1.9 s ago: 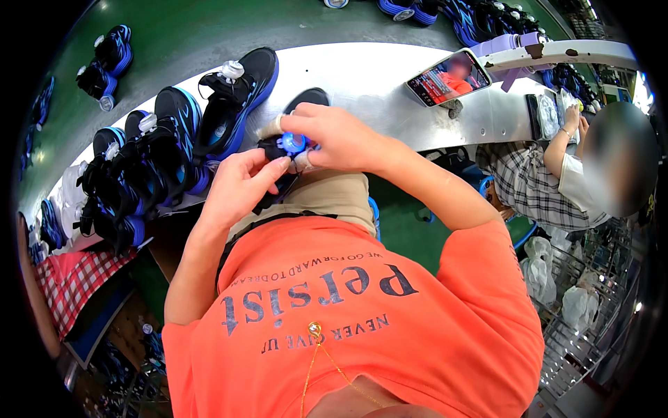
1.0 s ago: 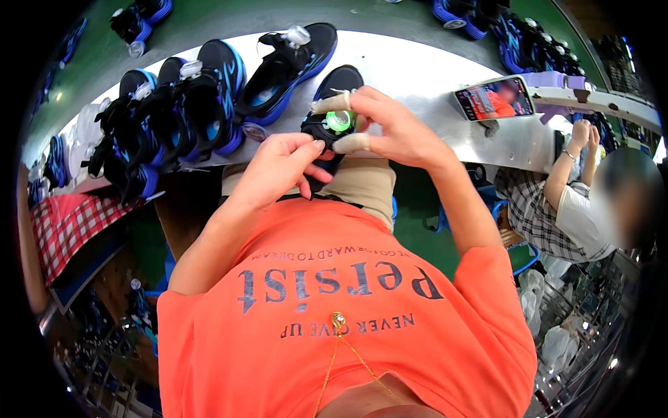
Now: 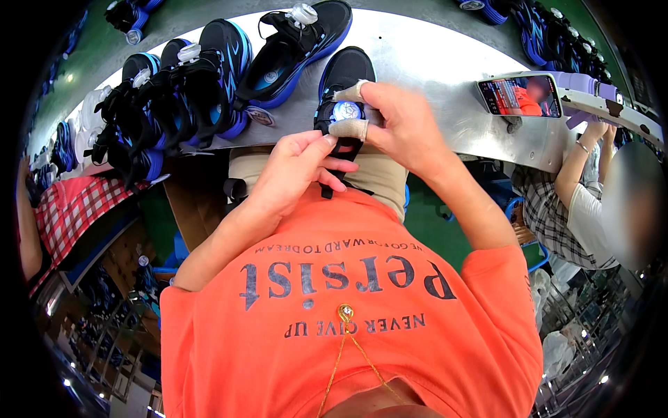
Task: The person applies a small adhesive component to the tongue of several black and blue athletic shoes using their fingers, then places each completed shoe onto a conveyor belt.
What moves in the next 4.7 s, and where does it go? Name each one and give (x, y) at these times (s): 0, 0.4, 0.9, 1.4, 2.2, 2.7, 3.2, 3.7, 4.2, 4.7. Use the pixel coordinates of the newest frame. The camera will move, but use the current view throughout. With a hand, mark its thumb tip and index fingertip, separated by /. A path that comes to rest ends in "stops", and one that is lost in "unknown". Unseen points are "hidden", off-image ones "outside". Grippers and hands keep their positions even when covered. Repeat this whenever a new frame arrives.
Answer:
black and blue athletic shoe: (343, 104) (344, 105) (346, 104) (349, 104) (351, 106) (351, 106) (410, 55) stops
black and blue athletic shoe with tag: (295, 54) (295, 54) (295, 54) (295, 54) (295, 54) (295, 54) (314, 56) (318, 103) (321, 93) (322, 89)
left hand: (334, 135)/(349, 142) (328, 131)/(349, 139) (333, 131)/(354, 138) (341, 136)/(357, 144) (346, 136)/(360, 147) (345, 142)/(361, 148) (284, 61)/(279, 53) (293, 83)/(291, 78) (316, 120)/(305, 135) (313, 124)/(308, 138)
right hand: (350, 125)/(345, 100) (345, 130)/(346, 107) (349, 125)/(346, 102) (352, 133)/(342, 109) (361, 131)/(355, 101) (356, 136)/(356, 96) (464, 102)/(453, 57) (345, 107)/(319, 82) (343, 109)/(333, 90) (331, 100)/(323, 76)

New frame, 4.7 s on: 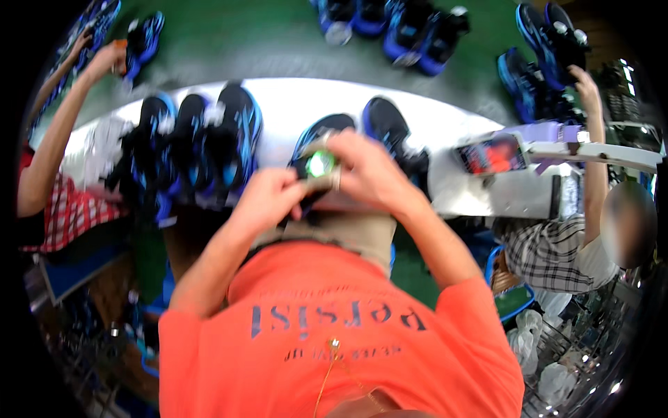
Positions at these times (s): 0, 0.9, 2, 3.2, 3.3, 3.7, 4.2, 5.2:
black and blue athletic shoe: (395, 134) (395, 134) (395, 134) (395, 134) (395, 134) (370, 120) outside outside
black and blue athletic shoe with tag: (318, 157) (317, 153) (314, 147) (317, 148) (323, 150) (323, 113) outside (186, 21)
black and blue athletic shoe: (371, 15) (371, 15) (371, 15) (371, 15) (371, 15) (371, 15) (371, 15) (436, 99)
black and blue athletic shoe with tag: (335, 17) (335, 17) (335, 17) (335, 17) (335, 17) (335, 17) (335, 17) (335, 93)
left hand: (309, 187)/(304, 198) (315, 181)/(320, 193) (303, 171)/(320, 181) (310, 187)/(317, 195) (325, 204)/(320, 195) (340, 152)/(336, 136) outside (306, 120)/(307, 111)
right hand: (323, 170)/(318, 149) (322, 173)/(320, 145) (321, 169)/(322, 144) (347, 162)/(341, 138) (427, 128)/(423, 112) (372, 65)/(390, 40) (356, 3)/outside (357, 168)/(350, 149)

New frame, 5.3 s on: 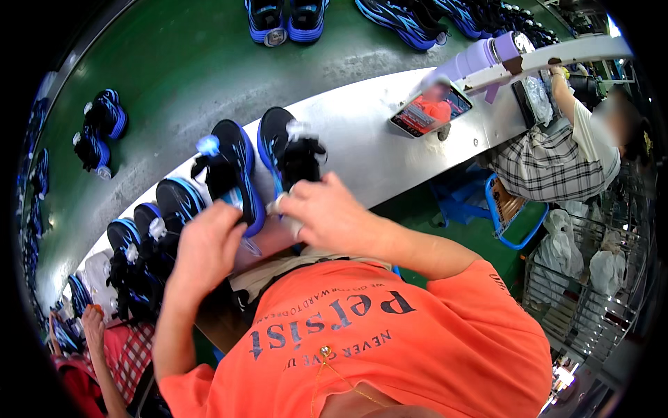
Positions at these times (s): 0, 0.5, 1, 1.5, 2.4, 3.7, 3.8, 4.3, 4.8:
black and blue athletic shoe: (290, 155) (277, 195) (291, 214) (289, 206) (288, 204) (288, 200) (285, 203) (291, 208) (340, 160)
black and blue athletic shoe with tag: (232, 172) (223, 187) (223, 187) (223, 187) (223, 187) (223, 187) (223, 187) (223, 187) (258, 203)
left hand: (232, 220)/(230, 209) (256, 216)/(248, 198) (262, 205)/(259, 196) (289, 226)/(295, 231) (290, 229)/(302, 234) (285, 231)/(307, 230) (286, 231)/(308, 231) (222, 231)/(217, 212) (235, 222)/(230, 210)
right hand: (298, 227)/(277, 213) (298, 180)/(255, 168) (307, 214)/(282, 203) (299, 211)/(282, 194) (302, 212)/(284, 194) (298, 222)/(283, 202) (298, 224)/(280, 206) (311, 230)/(306, 182) (358, 175)/(324, 141)

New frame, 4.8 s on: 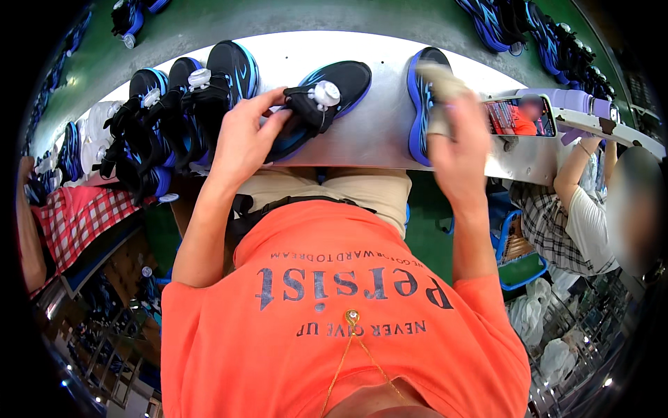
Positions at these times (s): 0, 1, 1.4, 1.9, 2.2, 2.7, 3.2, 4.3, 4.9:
black and blue athletic shoe: (430, 104) (444, 106) (444, 106) (444, 106) (444, 106) (444, 106) (444, 106) outside outside
black and blue athletic shoe with tag: (313, 107) (330, 119) (334, 119) (332, 118) (334, 120) (340, 120) (338, 121) (190, 3) (177, 10)
black and blue athletic shoe: hidden hidden hidden hidden hidden hidden hidden outside (395, 45)
black and blue athletic shoe with tag: hidden hidden hidden hidden hidden hidden hidden outside (337, 42)
left hand: (280, 113)/(281, 99) (319, 147)/(316, 162) (322, 140)/(330, 148) (329, 148)/(335, 156) (334, 148)/(340, 157) (337, 150)/(344, 157) (337, 151)/(344, 160) outside (303, 91)/(288, 68)
right hand: (436, 129)/(425, 79) (339, 135)/(332, 104) (336, 141)/(328, 109) (341, 137)/(332, 111) (346, 140)/(336, 112) (348, 141)/(342, 112) (343, 144)/(340, 121) outside (360, 93)/(358, 74)

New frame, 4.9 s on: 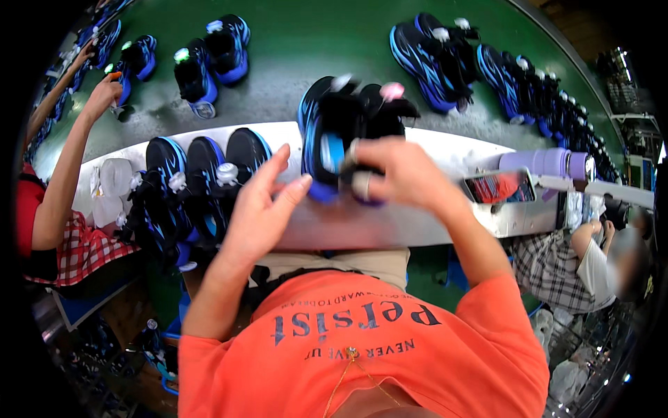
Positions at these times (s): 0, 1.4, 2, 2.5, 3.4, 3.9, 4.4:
black and blue athletic shoe: (382, 136) (371, 219) (387, 209) (377, 226) stops
black and blue athletic shoe with tag: (330, 136) (327, 157) (327, 157) (324, 147) (343, 181) (344, 176) (343, 175)
left hand: (301, 180)/(289, 152) (356, 225)/(354, 228) (369, 219)/(370, 221) (301, 140)/(301, 125) (325, 161)/(316, 162) (335, 189)/(339, 197) (338, 186)/(343, 192)
right hand: (351, 180)/(350, 161) (383, 220)/(369, 199) (383, 219)/(387, 195) (358, 123)/(330, 102) (368, 189)/(353, 165) (361, 173)/(354, 157) (351, 179)/(357, 156)

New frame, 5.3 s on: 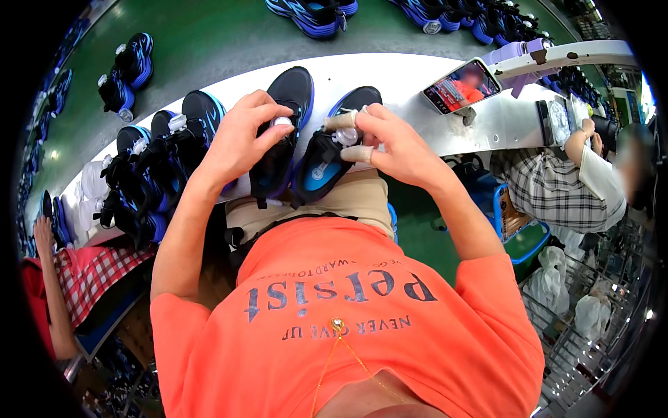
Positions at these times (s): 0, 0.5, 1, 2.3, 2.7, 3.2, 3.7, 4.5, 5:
black and blue athletic shoe: (336, 144) (334, 144) (335, 140) (342, 153) (342, 153) (342, 153) (342, 153) (342, 153) (362, 133)
black and blue athletic shoe with tag: (281, 131) (289, 118) (289, 118) (285, 151) (295, 151) (290, 153) (294, 152) (297, 134) (310, 127)
left hand: (285, 130)/(287, 117) (302, 139)/(304, 134) (341, 163)/(346, 167) (301, 141)/(307, 118) (301, 148)/(303, 115) (292, 152)/(305, 123) (294, 157)/(305, 134) (305, 184)/(310, 177) (341, 180)/(330, 182)
right hand: (344, 152)/(340, 127) (346, 142)/(336, 119) (346, 151)/(336, 127) (275, 87)/(273, 70) (266, 95)/(266, 79) (270, 96)/(267, 82) (276, 93)/(270, 81) (347, 111)/(331, 96) (367, 160)/(352, 134)

